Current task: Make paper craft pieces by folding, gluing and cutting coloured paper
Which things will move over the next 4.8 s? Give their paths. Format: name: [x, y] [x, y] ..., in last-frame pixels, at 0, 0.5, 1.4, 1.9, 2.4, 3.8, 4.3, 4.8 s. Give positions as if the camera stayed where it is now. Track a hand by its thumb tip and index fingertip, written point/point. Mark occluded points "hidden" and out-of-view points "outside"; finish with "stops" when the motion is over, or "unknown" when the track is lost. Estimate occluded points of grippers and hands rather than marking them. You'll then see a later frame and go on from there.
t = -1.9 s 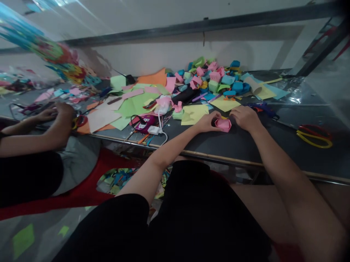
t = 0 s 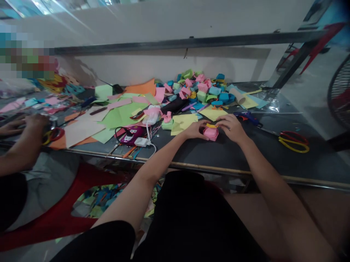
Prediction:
left hand: [208, 140]/[211, 123] [209, 140]/[211, 123] [208, 140]/[211, 124] [209, 140]/[212, 127] [209, 140]/[212, 125] [206, 131]/[210, 117] [205, 131]/[214, 121] [210, 129]/[214, 124]
right hand: [217, 124]/[212, 127] [216, 126]/[212, 129] [214, 130]/[208, 130] [215, 128]/[211, 130] [212, 132]/[212, 130] [215, 126]/[212, 122] stops

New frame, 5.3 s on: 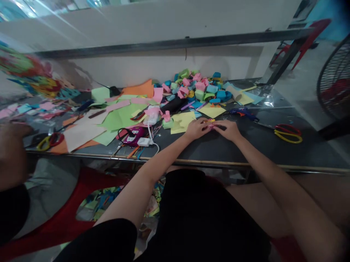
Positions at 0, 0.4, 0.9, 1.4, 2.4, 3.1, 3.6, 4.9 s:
left hand: [210, 127]/[211, 123] [209, 130]/[211, 121] [209, 129]/[208, 117] [208, 127]/[209, 120] [208, 126]/[210, 119] [206, 126]/[209, 122] [207, 124]/[209, 120] [202, 126]/[205, 123]
right hand: [213, 127]/[211, 125] [213, 128]/[211, 127] [209, 129]/[208, 118] [211, 127]/[209, 122] [210, 128]/[210, 125] [212, 126]/[209, 120] [211, 126]/[209, 121] [214, 130]/[210, 115]

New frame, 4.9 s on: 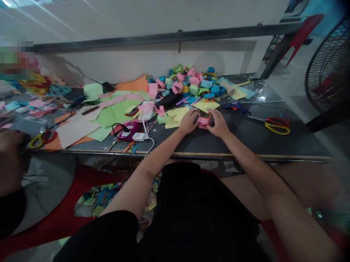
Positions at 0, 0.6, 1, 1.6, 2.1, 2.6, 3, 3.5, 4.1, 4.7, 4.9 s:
pink folded paper box: [203, 122] [205, 125] [205, 126] [202, 120] [204, 122] [203, 113] [206, 116] [207, 115] [206, 114] [204, 114] [202, 113]
left hand: [197, 120]/[199, 117] [198, 122]/[203, 118] [199, 123]/[203, 121] [198, 115]/[197, 119] [202, 113]/[201, 109] [208, 117]/[208, 106] [209, 118]/[210, 110] [209, 107]/[209, 112] [204, 106]/[208, 113] [200, 108]/[206, 106] [198, 108]/[204, 104]
right hand: [208, 124]/[204, 109] [210, 122]/[205, 120] [209, 123]/[205, 121] [205, 125]/[206, 116] [209, 117]/[209, 117] [215, 111]/[212, 113] [212, 113]/[212, 114] [209, 117]/[211, 116] [208, 121]/[215, 106] [202, 124]/[205, 109] [204, 121]/[205, 107]

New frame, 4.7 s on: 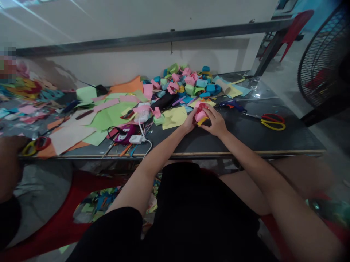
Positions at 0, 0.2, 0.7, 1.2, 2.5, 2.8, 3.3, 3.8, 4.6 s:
pink folded paper box: [201, 114] [199, 113] [199, 112] [201, 112] [201, 113] [199, 115] [199, 113] [198, 113] [164, 49]
small yellow paper strip: [202, 121] [200, 120] [201, 119] [204, 117] [207, 113] [203, 119] [204, 117] [201, 118] hidden
left hand: [196, 108]/[202, 105] [194, 108]/[201, 104] [193, 105]/[202, 101] [194, 106]/[203, 107] [194, 108]/[202, 106] [194, 106]/[202, 107] [193, 106]/[202, 108] [202, 111]/[205, 113] [170, 64]/[143, 40]
right hand: [199, 124]/[201, 108] [201, 121]/[201, 107] [205, 117]/[203, 113] [203, 122]/[203, 110] [203, 118]/[202, 107] [200, 121]/[197, 110] [200, 120]/[198, 110] [199, 121]/[197, 108] [206, 118]/[207, 107]

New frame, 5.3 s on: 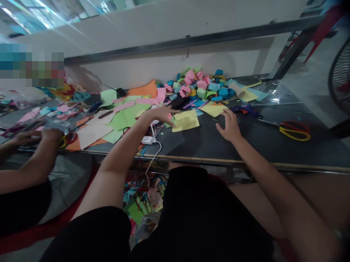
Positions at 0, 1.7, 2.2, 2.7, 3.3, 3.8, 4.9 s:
purple pen: [189, 104] [189, 104] [192, 102] [208, 105] [231, 113] [227, 117] [239, 115]
right hand: [217, 124]/[218, 114] [212, 127]/[215, 115] [213, 127]/[215, 116] [215, 125]/[214, 115] [219, 109]/[225, 119] unknown

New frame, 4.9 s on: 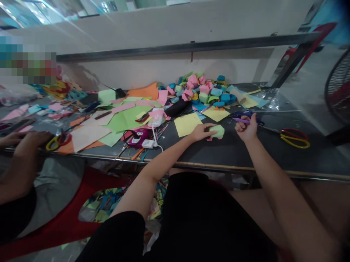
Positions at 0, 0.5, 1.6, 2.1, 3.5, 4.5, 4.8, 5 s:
light green folded paper box: [217, 132] [215, 125] [217, 131] stops
purple pen: [242, 121] [239, 121] [239, 120] [235, 125] stops
right hand: [257, 106]/[243, 119] [249, 107]/[240, 119] [245, 112]/[238, 117] [227, 119]/[232, 125] [221, 121]/[229, 127] [226, 119]/[232, 126] stops

